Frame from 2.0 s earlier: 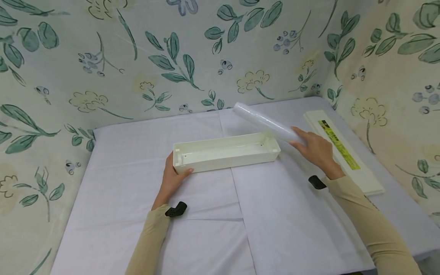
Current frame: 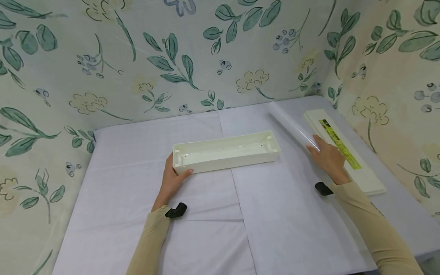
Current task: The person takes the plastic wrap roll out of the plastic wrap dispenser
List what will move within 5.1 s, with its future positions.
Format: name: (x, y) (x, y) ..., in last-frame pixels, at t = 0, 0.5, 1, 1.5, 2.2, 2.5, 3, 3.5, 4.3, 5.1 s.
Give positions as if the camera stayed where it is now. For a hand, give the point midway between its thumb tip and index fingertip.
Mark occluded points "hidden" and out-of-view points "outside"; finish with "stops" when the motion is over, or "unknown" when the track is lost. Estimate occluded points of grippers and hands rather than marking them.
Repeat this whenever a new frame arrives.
plastic wrap roll: (294, 128) (299, 129) (300, 130) stops

